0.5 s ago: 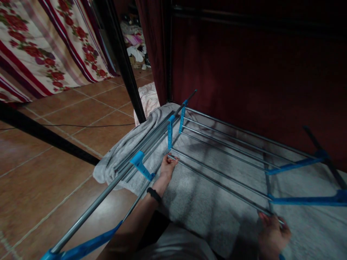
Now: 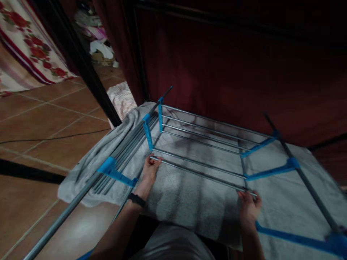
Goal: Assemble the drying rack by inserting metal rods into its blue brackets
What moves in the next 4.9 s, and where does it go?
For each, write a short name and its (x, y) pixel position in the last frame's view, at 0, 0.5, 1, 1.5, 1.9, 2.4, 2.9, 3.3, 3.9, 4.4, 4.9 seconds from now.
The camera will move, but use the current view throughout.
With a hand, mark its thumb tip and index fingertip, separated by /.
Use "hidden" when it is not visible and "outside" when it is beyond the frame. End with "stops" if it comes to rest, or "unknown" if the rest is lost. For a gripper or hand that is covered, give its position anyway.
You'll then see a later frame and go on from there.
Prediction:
gray metal rod: (198, 174) (195, 170) (198, 171) (196, 171) (195, 171) (201, 175) (206, 176) (206, 176) (203, 175) (198, 173) (197, 173)
left hand: (162, 161)/(154, 156) (163, 159)/(155, 154) (162, 159)/(155, 155) (162, 158)/(155, 155) (162, 159)/(153, 154) (162, 160)/(155, 157) (174, 165)/(170, 163) (186, 171)/(183, 168) (191, 172)/(187, 169) (194, 173)/(191, 171) (195, 173)/(191, 172)
right hand: (247, 192)/(254, 193) (249, 191)/(255, 191) (252, 191)/(255, 191) (249, 190)/(255, 191) (248, 190)/(255, 191) (248, 194)/(257, 194) (236, 190)/(238, 187) (226, 184)/(227, 189) (216, 182)/(217, 182) (210, 180)/(211, 179) (209, 178)/(209, 178)

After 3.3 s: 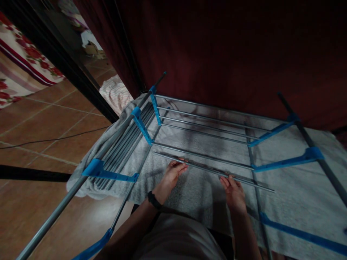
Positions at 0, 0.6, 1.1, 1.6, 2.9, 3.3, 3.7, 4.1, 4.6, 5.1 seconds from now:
gray metal rod: (207, 169) (204, 168) (199, 167) (198, 167) (196, 169) (194, 167) (195, 166) (195, 166) (192, 165) (191, 164)
left hand: (186, 165)/(182, 162) (190, 166)/(187, 163) (194, 167)/(191, 165) (195, 167)/(192, 166) (194, 169)/(192, 167) (192, 166)/(190, 166) stops
right hand: (230, 177)/(231, 181) (218, 175)/(220, 175) (212, 173)/(214, 172) (210, 171)/(211, 171) (203, 174)/(204, 172) (206, 171)/(206, 172) (207, 170)/(208, 172) (207, 169)/(207, 172) (209, 169)/(209, 171) (219, 172)/(218, 173)

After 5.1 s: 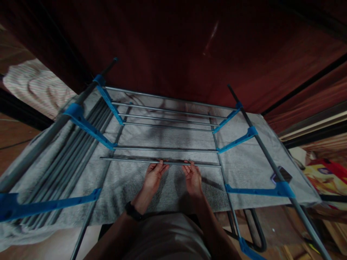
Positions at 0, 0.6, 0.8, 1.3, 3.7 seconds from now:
left hand: (164, 161)/(162, 163) (164, 161)/(161, 163) (163, 162)/(161, 163) (161, 164)/(159, 165) (98, 152)/(106, 156)
right hand: (191, 163)/(191, 164) (192, 162)/(192, 166) (200, 162)/(198, 162) (217, 165)/(216, 165) (217, 164)/(217, 162)

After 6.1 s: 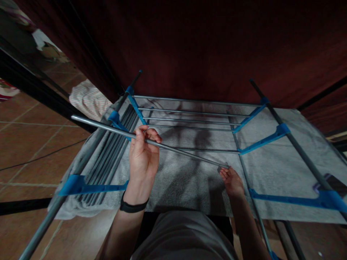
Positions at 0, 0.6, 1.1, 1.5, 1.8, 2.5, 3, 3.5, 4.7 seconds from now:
gray metal rod: (173, 149) (165, 147) (163, 146) (162, 145) (162, 145) (162, 145) (162, 144) (162, 144) (151, 137)
left hand: (137, 124)/(146, 129) (154, 128)/(159, 132) (162, 130)/(163, 134) (165, 131)/(166, 136) (168, 133)/(168, 138) (175, 138)/(172, 139) (176, 139)/(173, 140) (179, 142)/(177, 142) (183, 148)/(180, 147)
right hand: (229, 167)/(228, 168) (219, 170)/(219, 169) (217, 172)/(217, 172) (216, 173)/(216, 172) (215, 174)/(214, 173) stops

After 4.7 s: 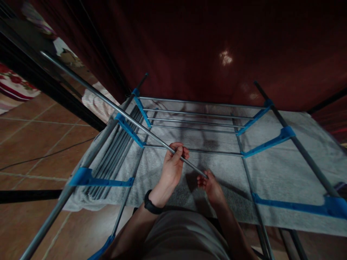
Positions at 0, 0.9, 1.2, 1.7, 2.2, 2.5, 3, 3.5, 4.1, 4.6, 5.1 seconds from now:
gray metal rod: (154, 136) (147, 131) (150, 126) (149, 124) (154, 124) (152, 123) (148, 121) (151, 124) (153, 126) (154, 127) (155, 123)
left hand: (184, 147)/(181, 147) (185, 149)/(185, 148) (187, 153)/(188, 152) (171, 150)/(184, 151) (176, 156)/(183, 156) (178, 157)/(183, 155) (182, 161)/(183, 160) (188, 165)/(186, 162) (187, 164)/(187, 162) (189, 166)/(187, 163) (192, 171)/(188, 166)
right hand: (207, 170)/(202, 176) (202, 174)/(199, 175) (201, 172)/(194, 179) (196, 178)/(195, 176) (196, 178)/(192, 183) (195, 178)/(191, 182) (192, 181)/(191, 178) (193, 179)/(189, 181) (195, 176)/(190, 179) (193, 179)/(190, 181) unknown

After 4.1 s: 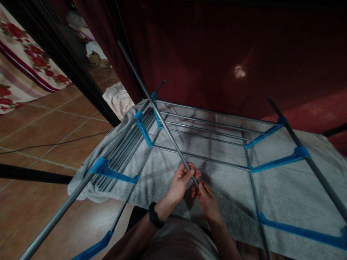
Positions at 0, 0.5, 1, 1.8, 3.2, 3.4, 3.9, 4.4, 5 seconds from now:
gray metal rod: (166, 128) (166, 129) (168, 125) (174, 136) (205, 158) (202, 160) (199, 167) (198, 172) (198, 170)
left hand: (195, 169)/(194, 167) (196, 171)/(193, 169) (198, 177)/(195, 172) (192, 189)/(192, 187) (160, 173)/(165, 169) (157, 170)/(161, 167) (150, 160)/(148, 157) (149, 154)/(144, 151) (158, 149)/(157, 149)

